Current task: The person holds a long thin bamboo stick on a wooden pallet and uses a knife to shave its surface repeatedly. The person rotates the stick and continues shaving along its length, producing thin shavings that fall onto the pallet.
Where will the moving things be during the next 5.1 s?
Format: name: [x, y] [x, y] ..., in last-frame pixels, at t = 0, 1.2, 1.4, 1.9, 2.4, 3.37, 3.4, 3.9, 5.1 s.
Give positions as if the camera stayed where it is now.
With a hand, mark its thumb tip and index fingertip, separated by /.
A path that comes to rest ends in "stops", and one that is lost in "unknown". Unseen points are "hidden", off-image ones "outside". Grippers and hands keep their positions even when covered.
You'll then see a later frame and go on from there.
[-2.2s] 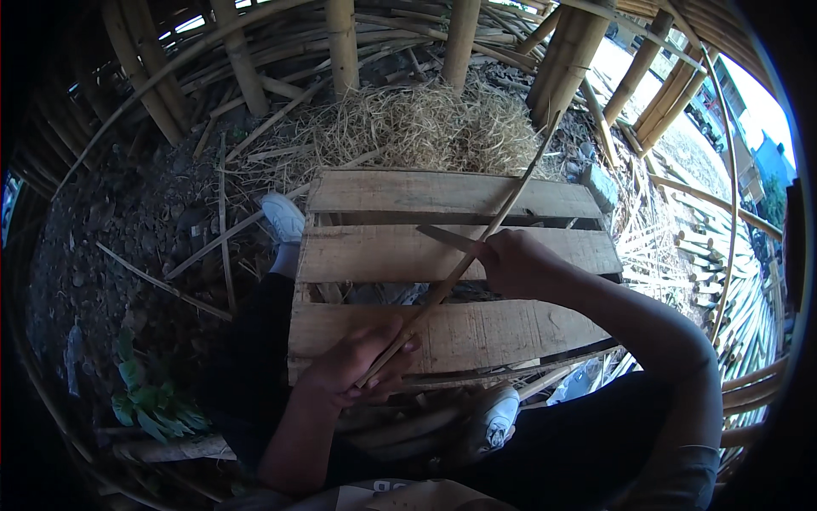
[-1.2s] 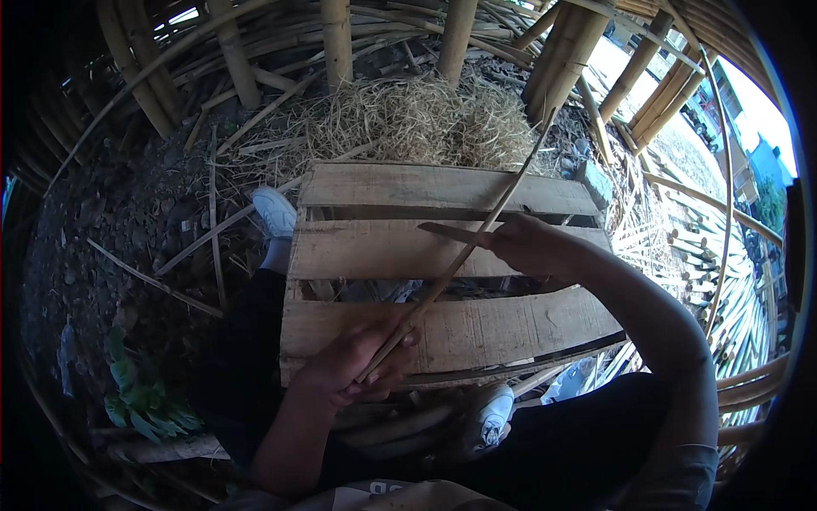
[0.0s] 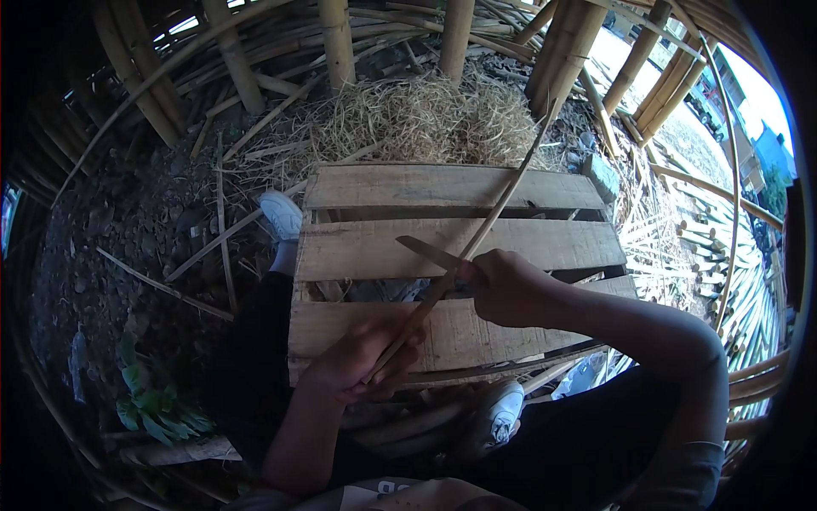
long thin bamboo stick: [468, 252] [454, 246] [456, 244] [459, 245] [457, 242] [425, 200] [426, 199] [432, 202] [434, 200]
knife with pink handle: [447, 261] [447, 241] [416, 269] [398, 289] [441, 244] [469, 246] [468, 252] [493, 220] [480, 194]
left hand: [398, 316]/[407, 342] [379, 304]/[392, 336] [382, 300]/[394, 331] [385, 300]/[402, 327] [379, 303]/[393, 331] [357, 297]/[370, 328] [357, 297]/[370, 328] [360, 296]/[375, 329] [361, 300]/[379, 336]
right hand: [463, 258]/[475, 277] [461, 242]/[476, 273] [438, 271]/[454, 293] [426, 290]/[448, 295] [447, 274]/[461, 282] [508, 251]/[489, 240] [511, 252]/[490, 242] [532, 249]/[506, 225] [523, 213]/[499, 194]

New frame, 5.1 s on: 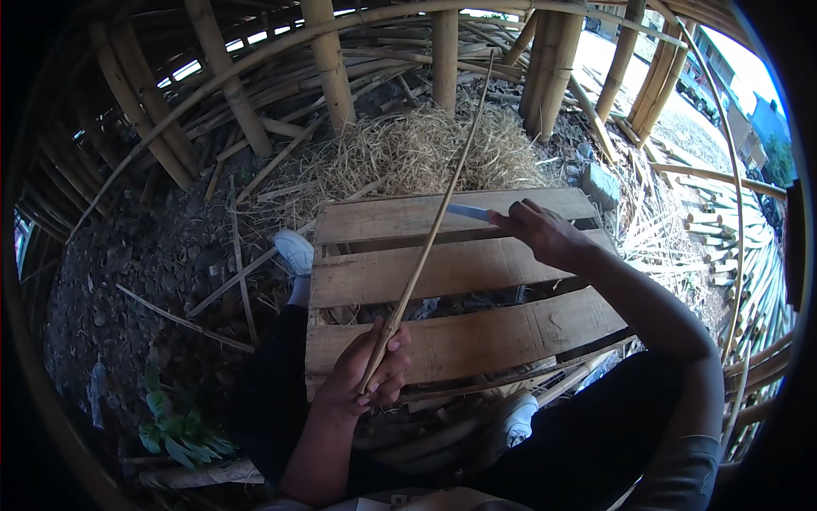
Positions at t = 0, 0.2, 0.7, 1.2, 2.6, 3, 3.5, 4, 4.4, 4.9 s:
long thin bamboo stick: [437, 224] [446, 222] [447, 220] [447, 221] [351, 195] [358, 196] [446, 219] [440, 259] [459, 264] [439, 285]
knife with pink handle: [485, 215] [514, 228] [519, 218] [519, 196] [402, 303] [405, 252] [511, 153] [461, 234] [463, 254] [427, 300]
left hand: [375, 317]/[391, 348] [380, 315]/[396, 347] [380, 318]/[396, 350] [383, 320]/[404, 358] [298, 332]/[336, 370] [308, 329]/[343, 365] [367, 363]/[392, 402] [391, 358]/[411, 394] [390, 338]/[416, 363] [407, 314]/[434, 331]
right hand: [527, 230]/[502, 213] [536, 231]/[509, 220] [542, 227]/[510, 217] [541, 227]/[516, 191] [444, 301]/[398, 296] [445, 267]/[423, 239] [512, 171]/[512, 168] [472, 251]/[453, 210] [470, 259]/[468, 251] [446, 293]/[444, 282]

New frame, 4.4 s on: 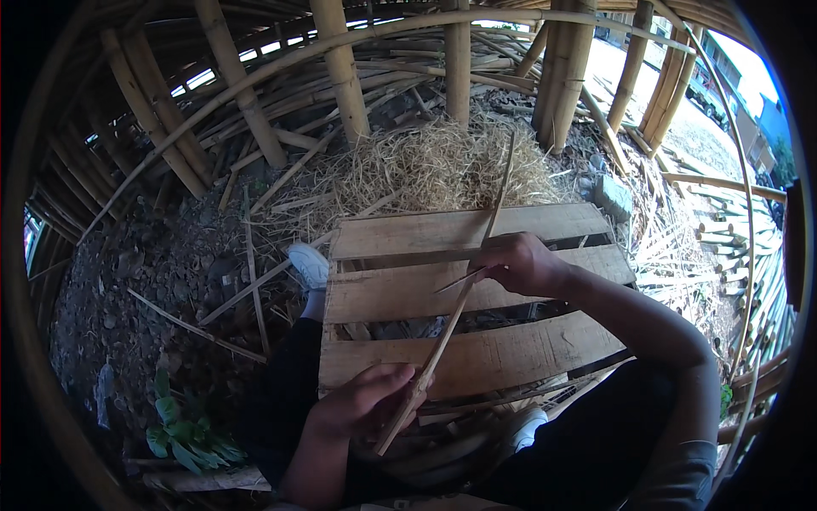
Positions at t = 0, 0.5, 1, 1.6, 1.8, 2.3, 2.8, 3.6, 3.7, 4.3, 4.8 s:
long thin bamboo stick: [468, 284] [449, 304] [447, 295] [448, 297] [450, 296] [458, 295] [456, 296] [466, 284] [455, 286] [444, 295] [456, 300]
knife with pink handle: [472, 273] [437, 319] [474, 231] [477, 241] [479, 246] [489, 230] [490, 222] [483, 230] [456, 261] [453, 253] [476, 256]
left hand: [400, 356]/[425, 381] [417, 334]/[444, 350] [411, 330]/[433, 349] [414, 335]/[429, 357] [412, 337]/[426, 359] [417, 337]/[431, 361] [416, 335]/[430, 355] [410, 339]/[421, 352] [407, 342]/[418, 351] [410, 341]/[420, 353] [419, 340]/[437, 361]
right hand: [480, 277]/[477, 271] [456, 312]/[454, 301] [484, 230]/[502, 248] [491, 243]/[510, 272] [493, 240]/[518, 269] [490, 234]/[515, 259] [489, 231]/[512, 258] [475, 244]/[487, 260] [470, 253]/[482, 266] [472, 248]/[489, 256] [490, 249]/[500, 256]

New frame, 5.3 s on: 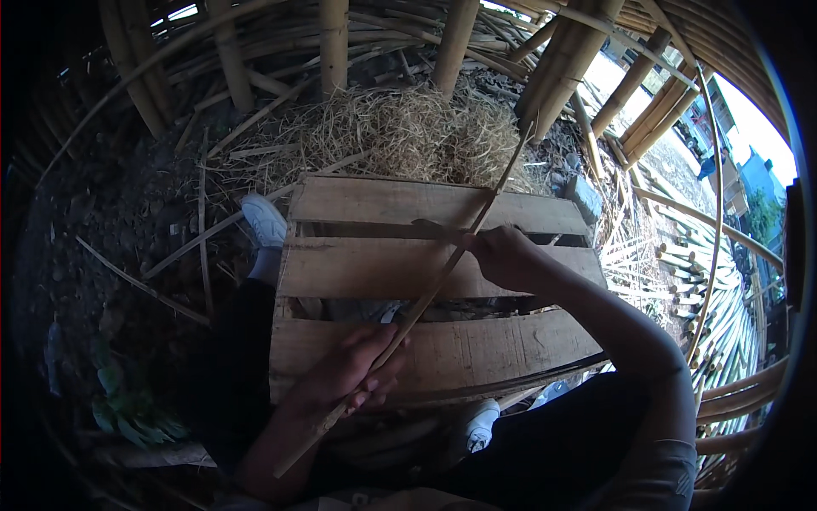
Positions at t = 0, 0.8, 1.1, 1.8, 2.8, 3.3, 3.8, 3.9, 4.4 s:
knife with pink handle: [456, 236] [450, 238] [453, 243] [464, 223] [441, 259] [451, 258] [464, 242] [457, 262] [453, 259]
right hand: [477, 231]/[487, 249] [477, 230]/[486, 248] [469, 230]/[477, 253] [466, 228]/[473, 248] [457, 240]/[466, 249] [468, 259]/[475, 274] [472, 257]/[486, 280] [469, 259]/[483, 281] [461, 263]/[472, 280]

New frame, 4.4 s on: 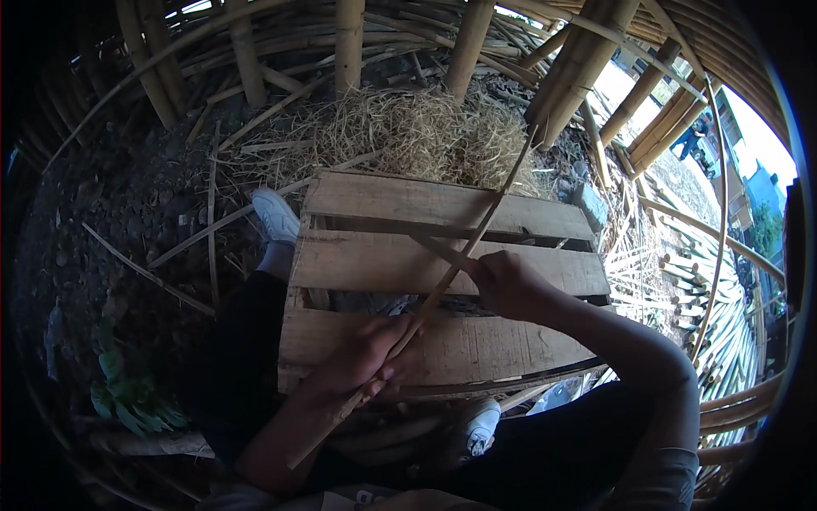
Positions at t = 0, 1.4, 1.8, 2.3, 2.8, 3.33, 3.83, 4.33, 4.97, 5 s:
long thin bamboo stick: [443, 286] [443, 272] [455, 247] [462, 236] [455, 243] [461, 247] [454, 250] stops
knife with pink handle: [457, 258] [448, 233] [473, 219] [469, 208] [448, 233] [457, 235] [452, 247] [464, 230] [497, 201] [493, 209]
left hand: [401, 316]/[420, 339] [390, 375]/[391, 330] [368, 339]/[381, 311] [368, 322]/[370, 299] [377, 329]/[379, 307] [384, 334]/[388, 307] [384, 321]/[387, 299] stops
right hand: [465, 262]/[475, 279] [452, 252]/[463, 270] [486, 225]/[490, 231] [472, 219]/[476, 218] [466, 232]/[476, 245] [470, 238]/[470, 243] [469, 235]/[476, 247] [474, 235]/[486, 248] [492, 216]/[505, 236] [491, 219]/[504, 239]

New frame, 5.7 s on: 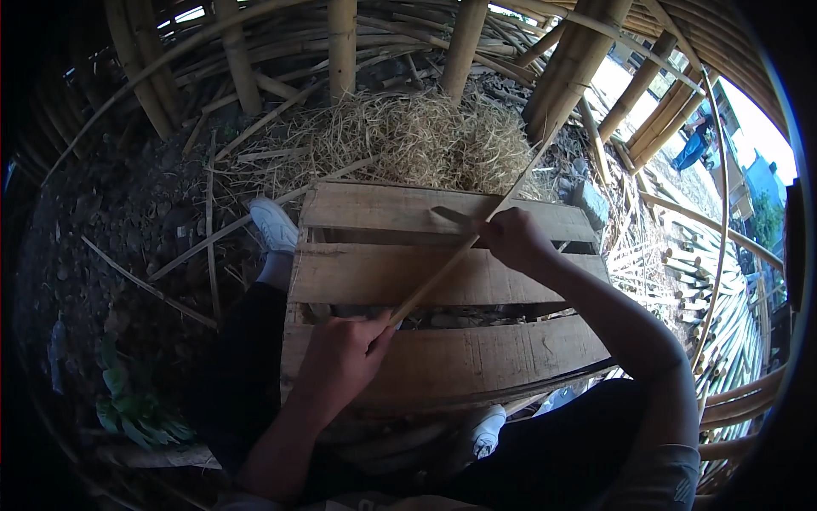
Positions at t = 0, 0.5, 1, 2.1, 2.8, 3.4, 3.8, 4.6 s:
long thin bamboo stick: [457, 257] [455, 256] [452, 259] [468, 256] [498, 307] [502, 306] [439, 288] [455, 298]
knife with pink handle: [470, 224] [450, 240] [461, 235] [483, 233] [509, 238] [501, 268] [501, 230] [518, 232]
left hand: [391, 332]/[391, 311] [393, 336]/[392, 315] [390, 334]/[389, 315] [397, 337]/[400, 316] [474, 314]/[473, 334] [495, 253]/[510, 275] [466, 237]/[481, 249] [490, 254]/[495, 276]
right hand: [478, 223]/[494, 240] [466, 231]/[479, 245] [469, 236]/[479, 247] [490, 237]/[503, 255] [494, 267]/[493, 294] [495, 297]/[501, 320] [511, 244]/[506, 272] [529, 229]/[530, 257]

